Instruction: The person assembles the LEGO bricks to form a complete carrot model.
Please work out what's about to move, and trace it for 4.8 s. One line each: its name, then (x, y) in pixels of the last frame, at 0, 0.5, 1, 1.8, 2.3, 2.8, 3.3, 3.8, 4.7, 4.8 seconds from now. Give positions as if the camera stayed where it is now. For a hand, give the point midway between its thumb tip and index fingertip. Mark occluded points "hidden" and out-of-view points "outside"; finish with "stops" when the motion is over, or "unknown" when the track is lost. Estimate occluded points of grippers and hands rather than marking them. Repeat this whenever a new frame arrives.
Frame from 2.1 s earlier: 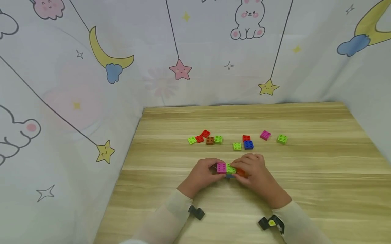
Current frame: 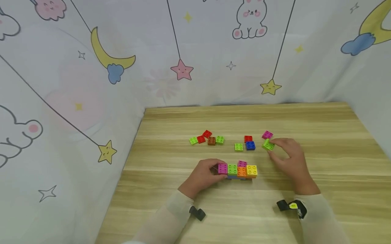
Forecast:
lime green flat LEGO plate: (268, 145) (242, 166) (243, 169) stops
right hand: (264, 146) (239, 168) (237, 170) (236, 173) (234, 172) (232, 172) (232, 172) (234, 172) stops

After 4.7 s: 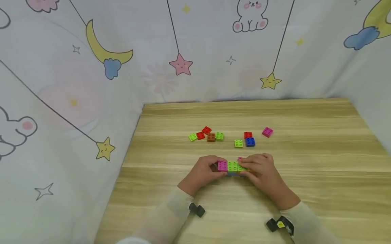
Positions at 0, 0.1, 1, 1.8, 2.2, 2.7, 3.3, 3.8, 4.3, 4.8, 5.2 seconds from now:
brown LEGO brick: (211, 137) (211, 137) (211, 137) (211, 137) (212, 138) (212, 137) (227, 163) stops
left hand: (223, 168) (223, 168) (223, 168) (197, 134) (206, 136) (209, 137) (223, 166) (224, 167) (225, 168) (225, 167) (224, 163)

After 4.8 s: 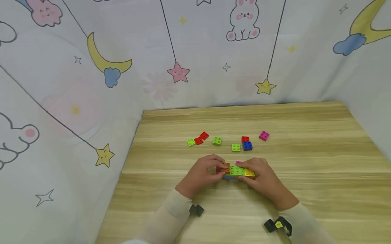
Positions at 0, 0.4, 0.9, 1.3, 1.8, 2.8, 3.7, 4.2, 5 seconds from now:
magenta LEGO brick: (264, 136) (264, 136) (264, 136) (264, 136) (264, 135) (237, 166) stops
right hand: (233, 170) (234, 170) (258, 147) (262, 135) (261, 135) (232, 168) (230, 170) (230, 171) (242, 157)

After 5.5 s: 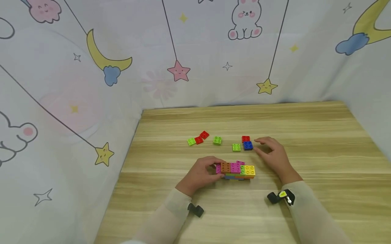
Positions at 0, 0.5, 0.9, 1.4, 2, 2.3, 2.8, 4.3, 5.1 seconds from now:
blue LEGO brick: (248, 146) (249, 145) (251, 144) (246, 162) (246, 168) stops
left hand: (222, 169) (222, 169) (222, 169) (222, 169) (221, 169) (222, 169) (221, 169) (216, 139) (220, 142)
right hand: (249, 144) (243, 145) (246, 144) (243, 164) (241, 170) (241, 170) (240, 170) (237, 169) (236, 169)

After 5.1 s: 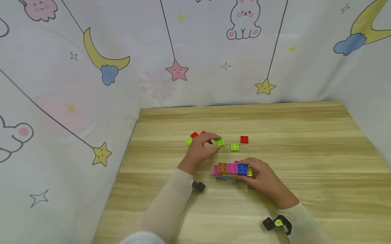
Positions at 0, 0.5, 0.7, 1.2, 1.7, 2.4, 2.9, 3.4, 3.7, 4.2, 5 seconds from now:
lime green LEGO brick: (220, 142) (228, 163) (229, 164) (229, 165) (229, 166) (228, 166) (226, 166) (226, 171) (226, 171) (227, 170) (228, 167)
magenta LEGO brick: (236, 162) (236, 162) (236, 162) (236, 162) (236, 162) (236, 162) (236, 162) (236, 162) (238, 164) (246, 156) (240, 166)
left hand: (217, 143) (225, 165) (226, 168) (225, 169) (224, 170) (224, 169) (219, 170) (219, 174) (219, 175) (219, 173) (220, 170)
right hand: (233, 170) (234, 170) (233, 170) (233, 170) (233, 171) (233, 170) (233, 170) (238, 160) (234, 163) (241, 156) (234, 168)

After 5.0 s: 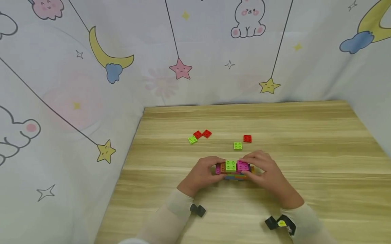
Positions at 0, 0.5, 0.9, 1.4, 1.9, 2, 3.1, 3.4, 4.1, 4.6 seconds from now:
lime green flat LEGO plate: (192, 140) (192, 140) (192, 140) (192, 140) (192, 140) (192, 140) (208, 143) (222, 157) (226, 164) (226, 164)
left hand: (223, 169) (223, 169) (223, 169) (223, 169) (201, 146) (196, 141) (205, 145) (217, 159) (222, 168) (222, 168)

